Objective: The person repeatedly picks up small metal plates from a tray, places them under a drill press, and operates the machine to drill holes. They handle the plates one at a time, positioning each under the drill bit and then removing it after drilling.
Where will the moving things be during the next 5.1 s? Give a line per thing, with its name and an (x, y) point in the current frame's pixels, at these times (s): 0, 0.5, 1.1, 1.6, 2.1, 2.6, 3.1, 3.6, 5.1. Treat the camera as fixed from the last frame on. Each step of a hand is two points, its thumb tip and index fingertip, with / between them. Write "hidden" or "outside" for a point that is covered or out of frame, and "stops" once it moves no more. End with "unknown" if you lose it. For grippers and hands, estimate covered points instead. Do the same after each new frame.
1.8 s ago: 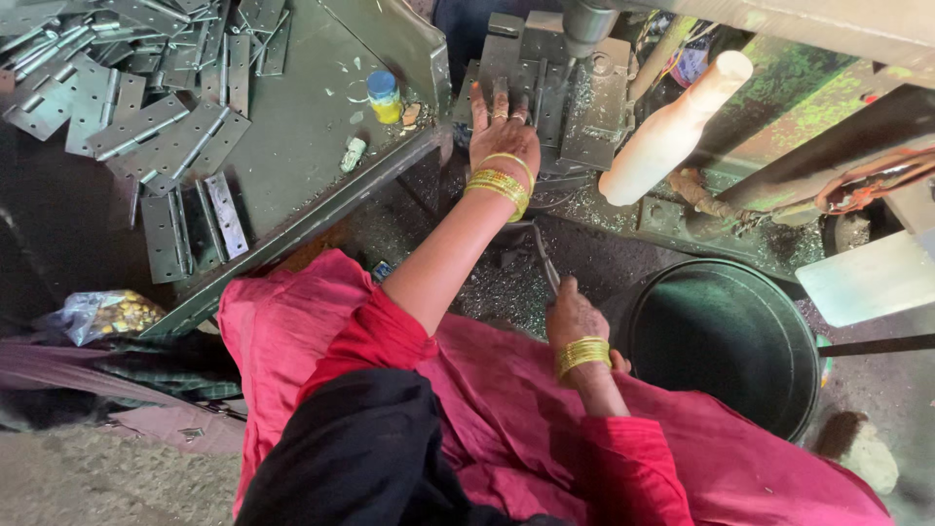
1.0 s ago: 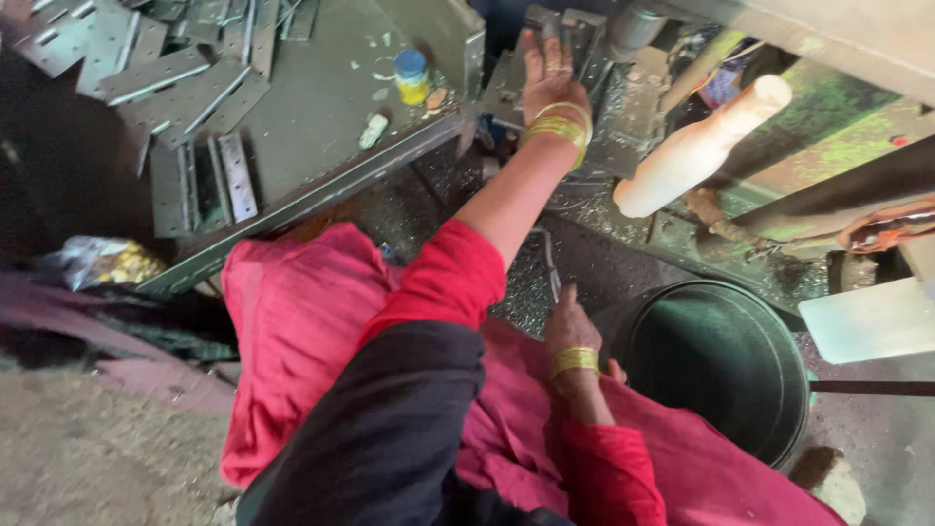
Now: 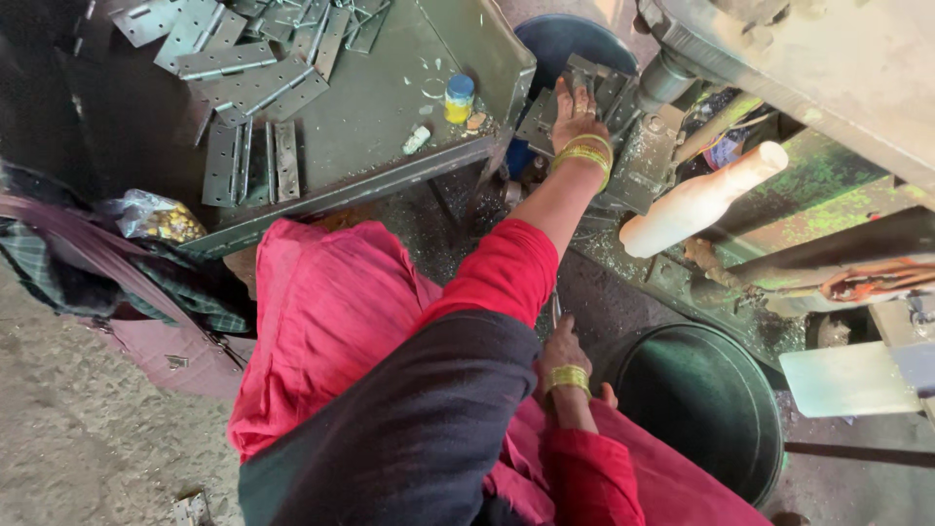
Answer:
steel hinge plate: (273, 161) (273, 161) hidden hidden hidden hidden hidden hidden (361, 130)
clear plastic snack bag: (155, 218) (155, 218) (155, 218) (155, 218) (189, 199) (134, 212) (164, 218) (186, 223) (181, 230)
bent metal drill press lever: (557, 307) (578, 264) (596, 266) (594, 231) stops
left hand: (588, 156)/(586, 128) (423, 133)/(410, 107) (391, 154)/(370, 118) (406, 156)/(389, 123) (414, 164)/(399, 135) (416, 157)/(404, 130) (416, 159)/(402, 135) (410, 161)/(392, 131) (394, 172)/(377, 136)
right hand: (544, 351)/(563, 328) (595, 296)/(597, 284) (607, 302)/(613, 286) (292, 203)/(298, 190) (250, 163)/(257, 177) (222, 193)/(197, 181) (222, 220)/(223, 210) (230, 212)/(220, 211) (222, 227)/(216, 224)

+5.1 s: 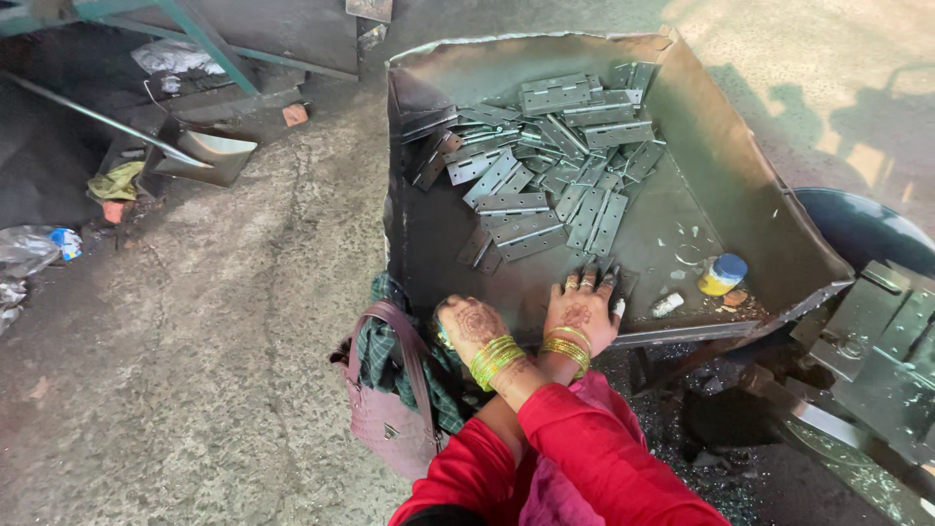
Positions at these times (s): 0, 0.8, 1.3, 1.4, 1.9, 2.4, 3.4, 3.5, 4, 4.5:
clear plastic snack bag: (444, 330) (460, 314) (460, 314) (460, 314) (460, 314) (460, 314) (431, 312) (436, 318) (425, 329) (431, 323)
handful of yellow snack pieces: hidden (483, 288) (693, 442) (688, 450) (808, 459) hidden hidden hidden hidden hidden
bent metal drill press lever: (855, 435) (855, 435) (855, 435) (855, 435) (855, 435) (855, 435) hidden hidden hidden (884, 455)
left hand: (615, 314)/(607, 277) (616, 313)/(608, 280) (605, 301)/(594, 276) (601, 300)/(590, 278) (593, 301)/(588, 271) (600, 299)/(592, 274) (631, 317)/(618, 282) (631, 318)/(618, 282) (622, 315)/(611, 283) (582, 291)/(582, 261)
right hand: (454, 323)/(449, 319) (485, 283)/(480, 274) (705, 426)/(703, 403) (703, 443)/(701, 414) outside/(814, 415) outside/(906, 427) (445, 335)/(441, 334) (439, 348)/(437, 345) (430, 346)/(425, 318) (914, 485)/outside

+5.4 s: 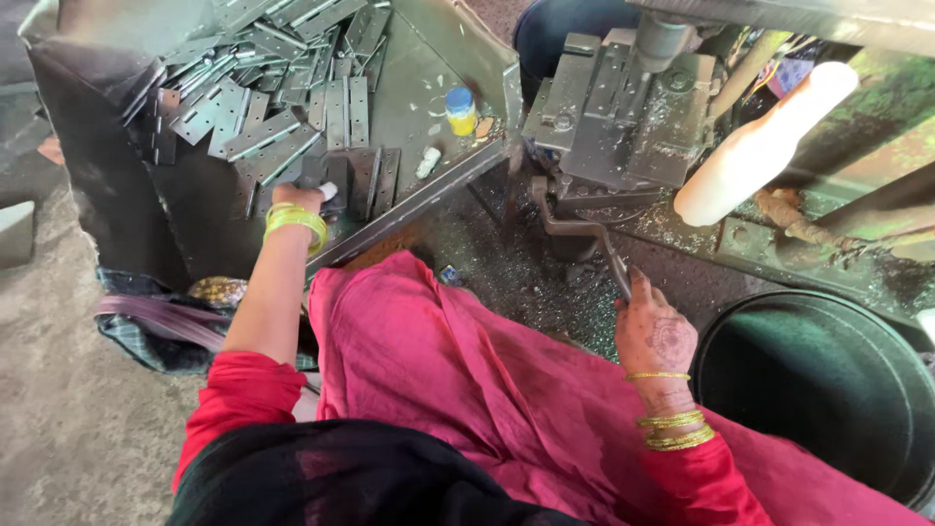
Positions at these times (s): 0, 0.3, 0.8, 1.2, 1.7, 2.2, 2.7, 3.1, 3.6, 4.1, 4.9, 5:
steel hinge plate: (327, 184) (318, 162) (598, 150) (608, 132) (616, 114) (628, 95) (625, 82) (627, 66) (594, 148) (592, 146) (579, 143) (570, 140)
bent metal drill press lever: (612, 260) (621, 256) (618, 260) (615, 257) (624, 263) (627, 267) (624, 266) (606, 281) (622, 277) (620, 285) (613, 277) (616, 271)
left hand: (329, 184)/(319, 187) (321, 161)/(289, 155) (596, 197)/(599, 173) (590, 178)/(593, 166) (595, 157)/(594, 139) (605, 152)/(605, 133) (607, 121)/(609, 105) (601, 113)/(603, 99) (559, 201)/(569, 170) (551, 212)/(562, 177) (553, 200)/(557, 184) (546, 203)/(553, 185)
right hand: (622, 303)/(636, 272) (628, 299)/(641, 265) (624, 301)/(640, 267) (625, 306)/(639, 271) (638, 308)/(653, 299) (637, 315)/(652, 307) (633, 318)/(651, 305) (615, 327)/(626, 317) (620, 282)/(613, 278) (633, 281)/(615, 290) (618, 292)/(605, 284) (616, 300)/(608, 287)

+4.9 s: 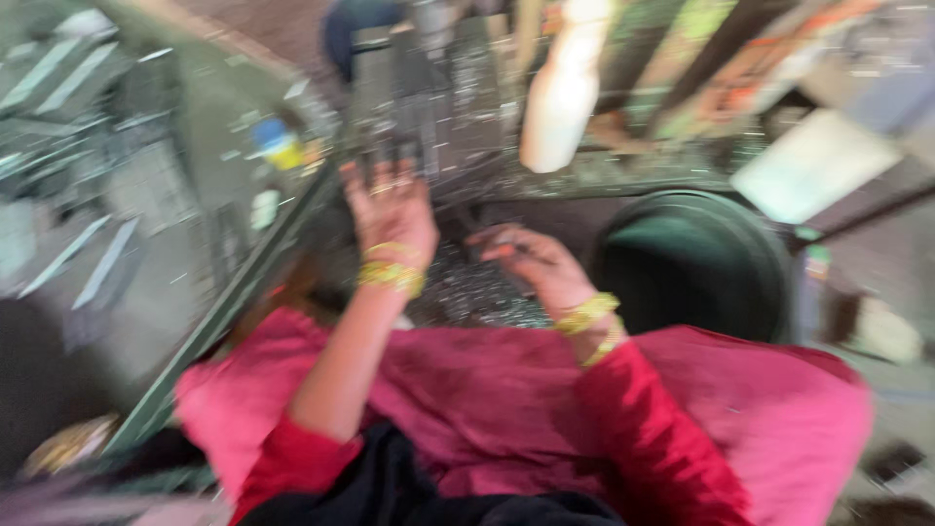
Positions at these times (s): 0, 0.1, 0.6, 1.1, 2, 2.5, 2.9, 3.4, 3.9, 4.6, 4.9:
steel hinge plate: (416, 134) (412, 132) (426, 136) (428, 137) (424, 136) (423, 115) (422, 108) (426, 112) (417, 90) (420, 72) (415, 62)
bent metal drill press lever: (497, 248) (497, 242) (488, 244) (497, 240) (480, 234) (496, 257) (499, 249) (496, 239) (495, 243) (498, 256) (500, 241)
left hand: (416, 198)/(414, 181) (411, 203)/(411, 182) (407, 212)/(406, 180) (437, 211)/(421, 159) (440, 169)/(424, 142) (433, 157)/(425, 135) (432, 143)/(424, 117) (437, 141)/(428, 121) (449, 138)/(430, 123) (437, 132)/(435, 119) (430, 110)/(428, 94)
right hand: (504, 261)/(489, 259) (503, 271)/(490, 263) (513, 268)/(506, 269) (498, 249)/(496, 240) (487, 268)/(496, 235) (512, 292)/(519, 277) (517, 288)/(523, 274) (508, 270)/(521, 252) (511, 281)/(521, 260) (501, 285)/(516, 280) (508, 273)/(524, 261)

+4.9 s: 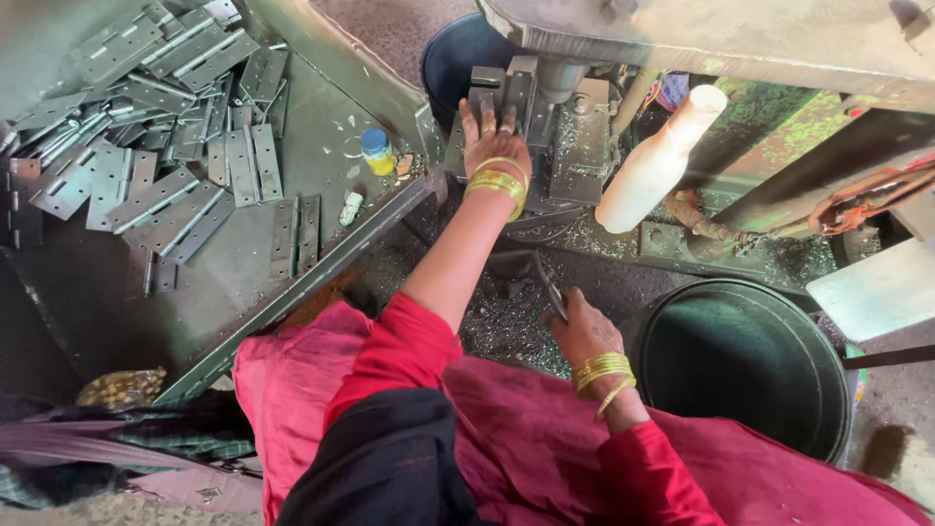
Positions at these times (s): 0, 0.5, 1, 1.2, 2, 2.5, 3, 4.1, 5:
steel hinge plate: (295, 235) (295, 235) (286, 216) (286, 217) (286, 213) (278, 216) (256, 208) (289, 220) (522, 180)
bent metal drill press lever: (548, 285) (522, 272) (533, 266) (535, 267) (534, 268) (533, 269) (535, 269) (525, 262) (548, 274)
left hand: (516, 149)/(516, 134) (425, 189)/(426, 160) (294, 234)/(254, 217) (300, 222)/(252, 221) (292, 216)/(231, 221) (303, 223)/(220, 210) (281, 223)/(241, 198) (267, 242)/(260, 222) (515, 211)/(507, 174)
right hand: (549, 318)/(566, 310) (537, 308)/(544, 280) (553, 295)/(548, 291) (556, 294)/(552, 288) (554, 286)/(549, 281) (555, 275)/(560, 271) (548, 280)/(553, 276) (520, 292)/(535, 283) (558, 288)/(565, 284)

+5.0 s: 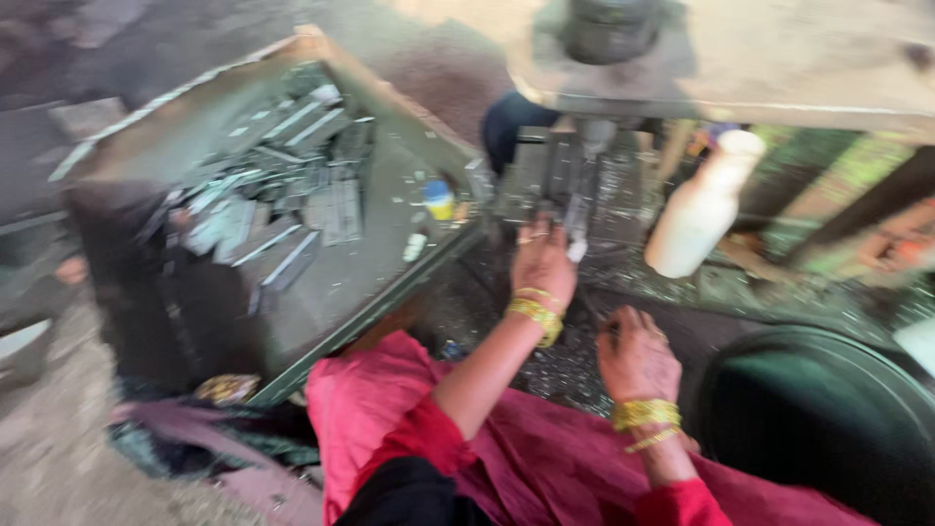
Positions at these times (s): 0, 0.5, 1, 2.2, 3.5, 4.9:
steel hinge plate: (567, 222) (575, 216) (568, 207) (576, 188) (573, 166) (563, 213)
left hand: (566, 254)/(558, 219) (572, 259)/(583, 234) (560, 267)/(571, 238) (565, 226)/(556, 206) (563, 194)/(562, 184) (569, 244)/(552, 223)
right hand: (607, 328)/(615, 325) (611, 329)/(616, 323) (600, 332)/(608, 325) (602, 356)/(623, 361) (597, 359)/(616, 363) (601, 325)/(609, 319)

